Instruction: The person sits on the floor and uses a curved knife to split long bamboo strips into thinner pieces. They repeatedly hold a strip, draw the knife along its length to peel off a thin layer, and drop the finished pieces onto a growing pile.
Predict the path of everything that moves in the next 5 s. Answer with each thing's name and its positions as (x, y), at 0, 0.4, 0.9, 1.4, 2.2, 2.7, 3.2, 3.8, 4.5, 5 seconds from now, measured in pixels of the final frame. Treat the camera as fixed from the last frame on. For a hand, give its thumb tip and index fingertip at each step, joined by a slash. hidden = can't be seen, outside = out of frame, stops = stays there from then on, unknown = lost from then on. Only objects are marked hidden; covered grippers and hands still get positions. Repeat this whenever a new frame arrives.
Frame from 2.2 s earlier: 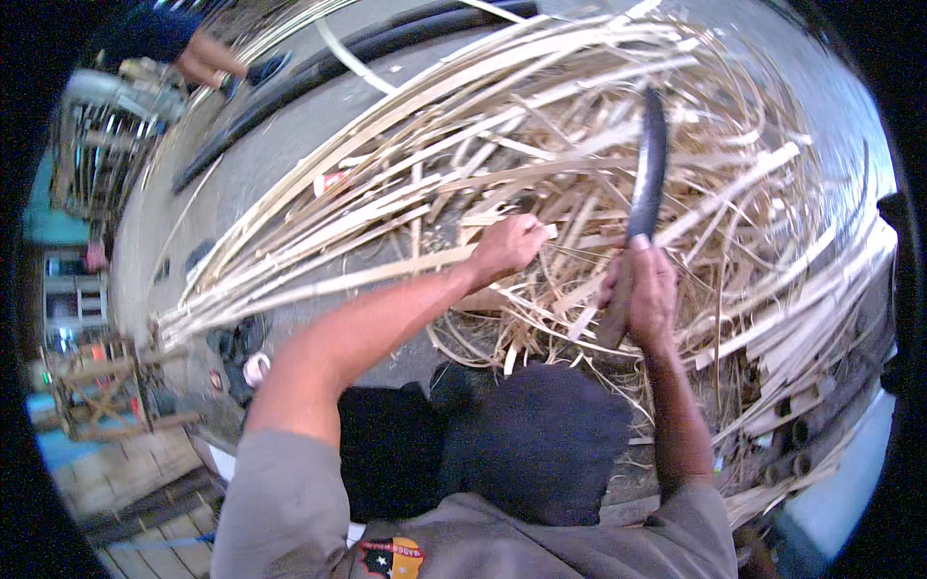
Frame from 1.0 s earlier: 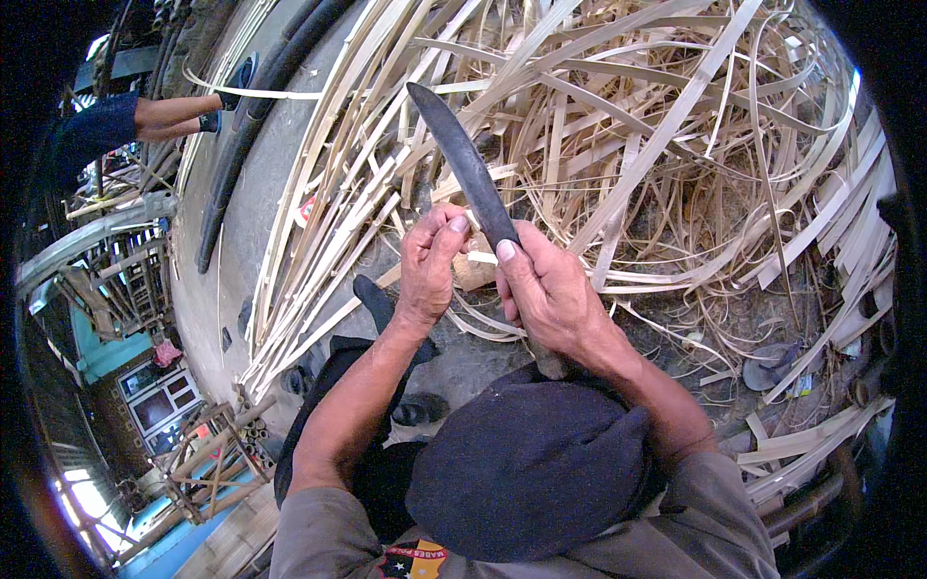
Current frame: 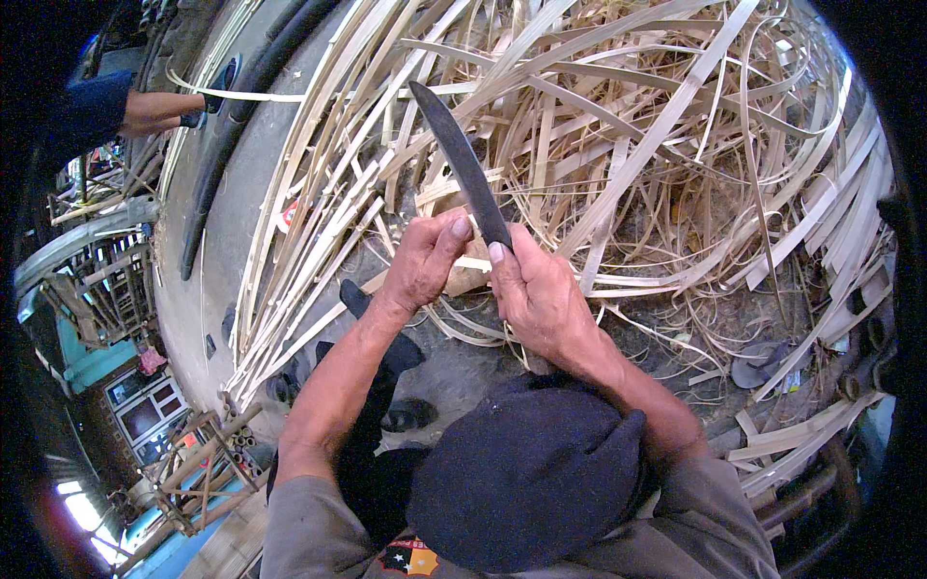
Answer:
curved knife with wooden handle: (487, 214) (487, 207) (487, 195) (489, 196) (473, 194) (444, 203) (515, 186) (474, 192) (469, 203) (491, 185)
long bamboo strip: (372, 285) (372, 281) (371, 281) (377, 281) (464, 212) (466, 207) (487, 188) (423, 239) (423, 248) (438, 192)
left hand: (467, 215)/(461, 247) (469, 211)/(476, 229) (470, 204)/(464, 231) (488, 214)/(490, 228) (457, 215)/(443, 243) (454, 217)/(454, 235) (472, 133)/(475, 137) (488, 130)/(456, 145) (487, 149)/(455, 174) (428, 237)/(417, 223)
right hand: (492, 257)/(499, 250) (496, 239)/(503, 233) (490, 214)/(494, 213) (497, 215)/(509, 222) (488, 257)/(474, 205) (472, 266)/(470, 220) (514, 225)/(510, 188) (460, 218)/(460, 222) (464, 228)/(461, 227) (500, 184)/(474, 201)

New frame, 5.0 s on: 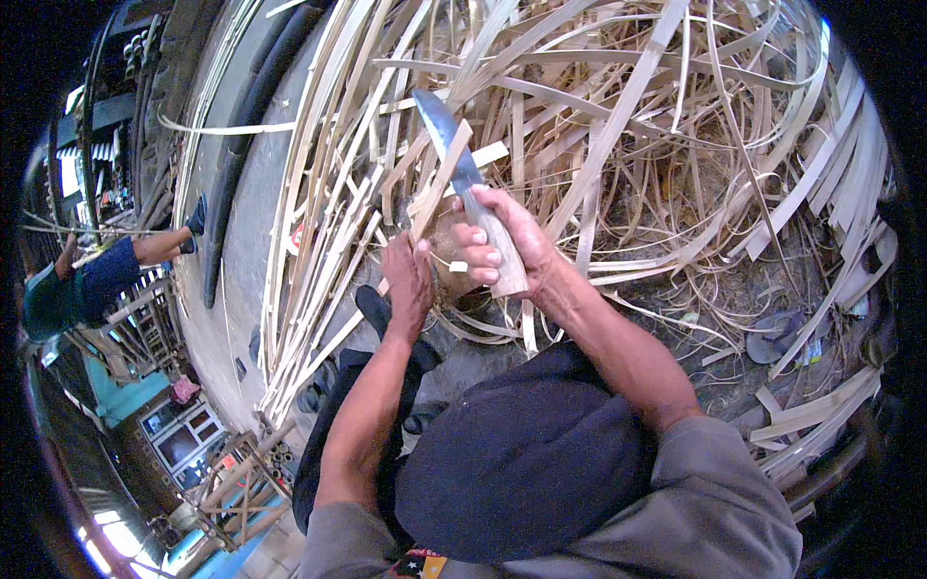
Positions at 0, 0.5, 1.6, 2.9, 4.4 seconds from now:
curved knife with wooden handle: (469, 188) (482, 184) (466, 208) (455, 163) (488, 200)
long bamboo strip: (430, 200) (447, 200) (425, 231) (418, 178) (434, 204)
left hand: (425, 244)/(414, 232) (424, 230)/(404, 209) (381, 160)/(388, 187) (401, 220)/(390, 208) (420, 237)/(408, 237)
right hand: (478, 187)/(455, 206) (472, 206)/(481, 207) (461, 230)/(469, 241) (447, 179)/(441, 186) (497, 237)/(507, 232)

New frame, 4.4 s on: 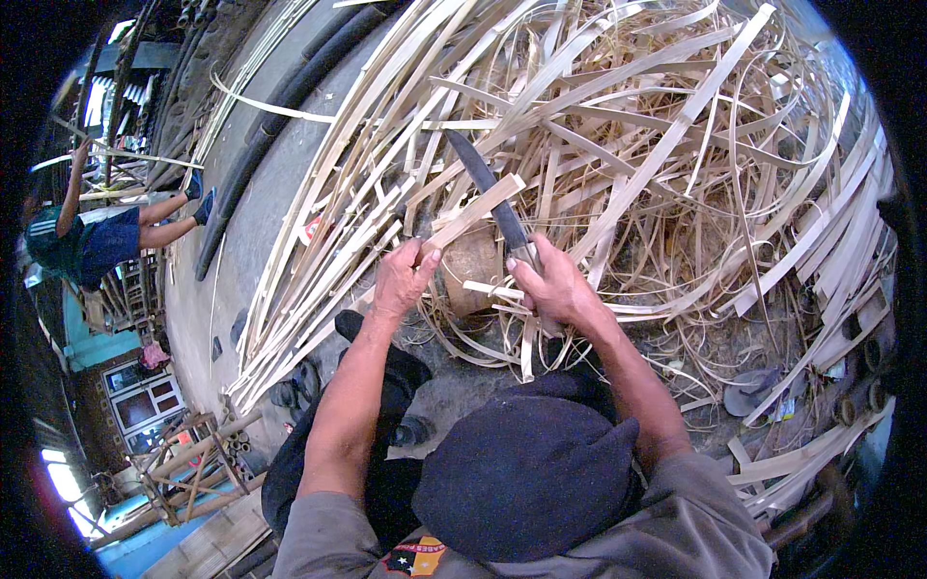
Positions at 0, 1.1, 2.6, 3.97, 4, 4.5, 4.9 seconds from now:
curved knife with wooden handle: (511, 229) (527, 221) (533, 192) (602, 233) (595, 235) (502, 265) (499, 269)
long bamboo strip: (456, 224) (471, 213) (473, 192) (478, 196) (465, 207) (470, 207) (473, 213)
left hand: (438, 252)/(425, 250) (450, 233)/(440, 222) (471, 155)/(457, 176) (456, 186)/(447, 200) stops
right hand: (514, 263)/(522, 262) (524, 254)/(527, 253) (530, 240)/(531, 231) (535, 266)/(534, 271) (513, 278)/(516, 281) (492, 295)/(497, 300) (497, 304)/(500, 307)

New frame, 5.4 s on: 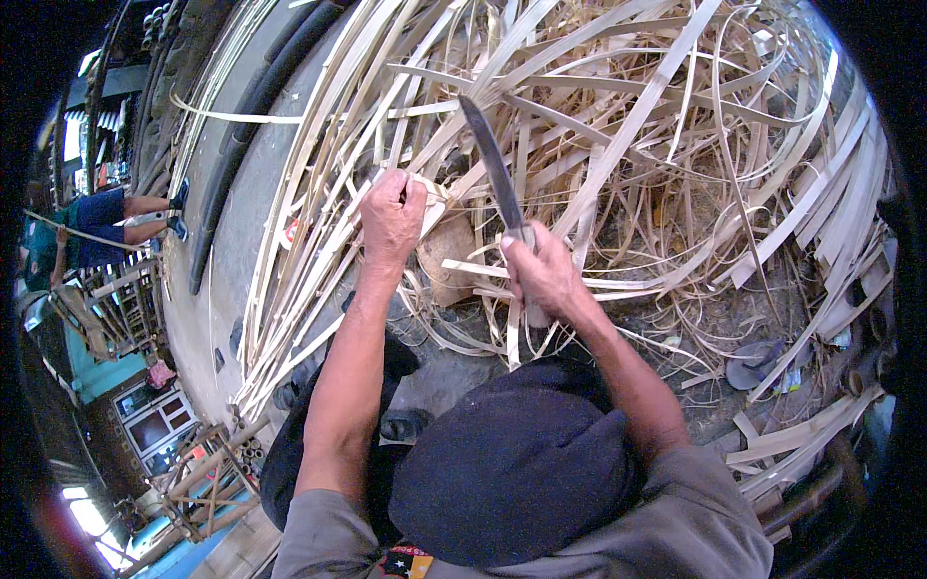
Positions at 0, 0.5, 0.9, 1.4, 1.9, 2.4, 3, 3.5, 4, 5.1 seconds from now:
curved knife with wooden handle: (508, 207) (476, 174) (481, 166) (575, 177) (487, 211) (444, 233) (493, 175) (570, 189) (429, 260) (424, 256)
long bamboo strip: (437, 207) (421, 200) (460, 200) (461, 180) (467, 191) (401, 210) (400, 223) (395, 235) (395, 245) (395, 248)
left hand: (416, 177)/(411, 188) (399, 160)/(420, 170) (443, 210)/(442, 215) (443, 203)/(439, 178) (446, 187)/(440, 165) (419, 122)/(407, 120) (406, 145)/(391, 148) (397, 147)/(387, 149) (408, 151)/(391, 151) (406, 160)/(391, 161)
right hand: (503, 243)/(507, 246) (473, 204)/(479, 205) (484, 205)/(480, 196) (561, 194)/(551, 192) (485, 226)/(479, 226) (445, 252)/(445, 269) (483, 230)/(471, 245) (488, 235)/(467, 249) (428, 275)/(438, 290) (427, 273)/(435, 299)

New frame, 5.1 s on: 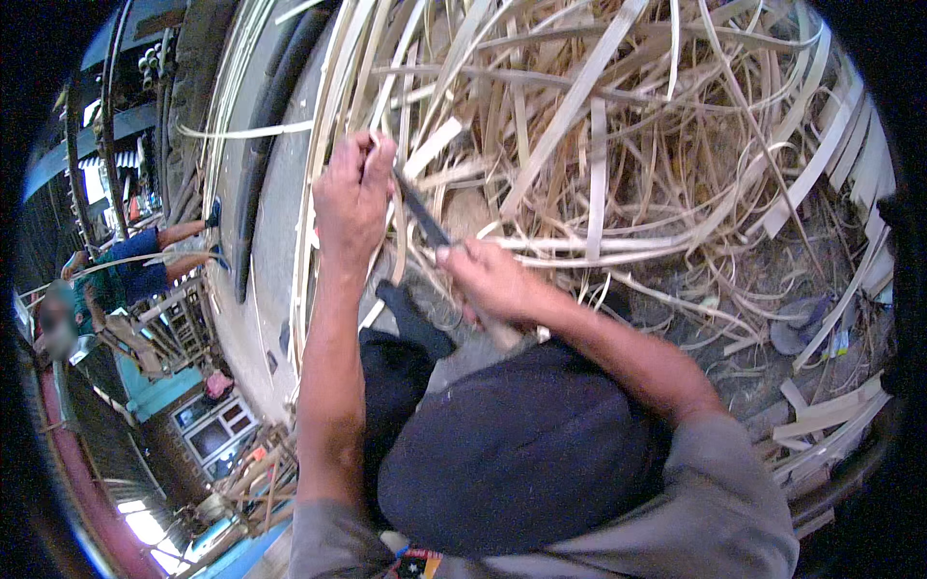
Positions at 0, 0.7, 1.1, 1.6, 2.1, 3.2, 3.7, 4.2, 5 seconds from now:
curved knife with wooden handle: (436, 236) (452, 223) (405, 202) (470, 162) (382, 174) (218, 249) (176, 333) (185, 342) (203, 357)
long bamboo strip: (400, 232) (410, 234) (391, 253) (390, 241) (335, 144) (108, 219) (115, 378) (95, 380) (140, 321)
left hand: (393, 145)/(385, 149) (430, 127)/(411, 127) (395, 120)/(380, 147) (224, 165)/(270, 184) (342, 148)/(345, 177) (113, 219)/(148, 234) unknown
right hand: (440, 253)/(453, 278) (450, 241)/(471, 234) (380, 214)/(393, 228) (456, 185)/(450, 172) (389, 200)/(394, 218) (225, 280)/(236, 276) (190, 359)/(205, 348) (153, 393)/(172, 367) (173, 355)/(182, 346)

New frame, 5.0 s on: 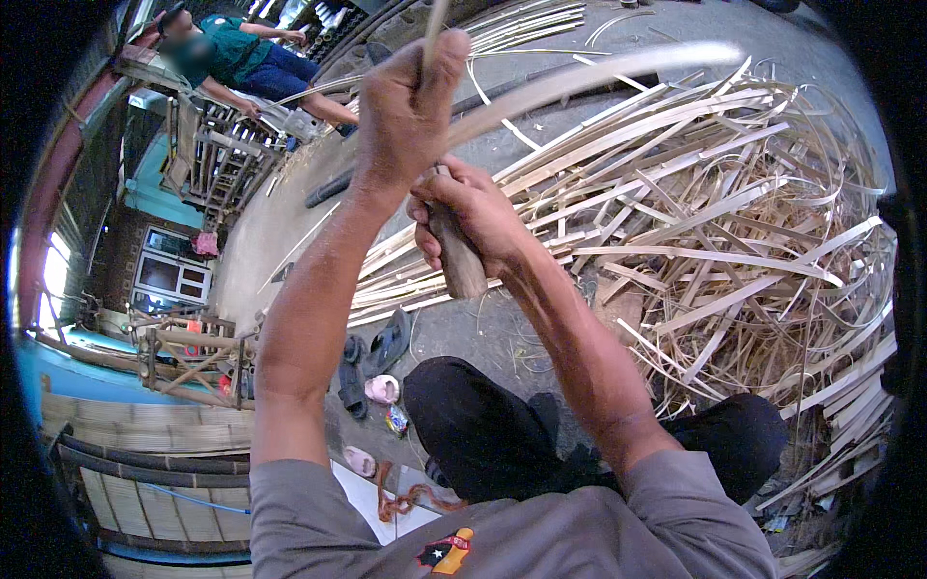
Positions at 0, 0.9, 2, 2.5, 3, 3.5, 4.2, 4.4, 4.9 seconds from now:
curved knife with wooden handle: (443, 220) (409, 124) (409, 239) (365, 217) (369, 224) (376, 233) (373, 239) (373, 241) (375, 223)
long bamboo strip: (461, 133) (372, 165) (369, 198) (329, 195) (315, 191) (324, 190) (320, 197) (394, 102) (370, 161)
left hand: (456, 44)/(441, 90) outside/(369, 54) outside/(431, 12) (258, 29)/(287, 84) (231, 31)/(267, 83) (217, 26)/(253, 71) (242, 26)/(269, 68) (375, 68)/(358, 94) (326, 92)/(342, 144)
right hand: (421, 186)/(423, 190) (389, 149)/(400, 161) (408, 265)/(416, 229) (368, 259)/(382, 272) (373, 257)/(388, 286) (375, 244)/(392, 278) (385, 265)/(399, 279) (384, 267)/(400, 280) (353, 234)/(363, 214)

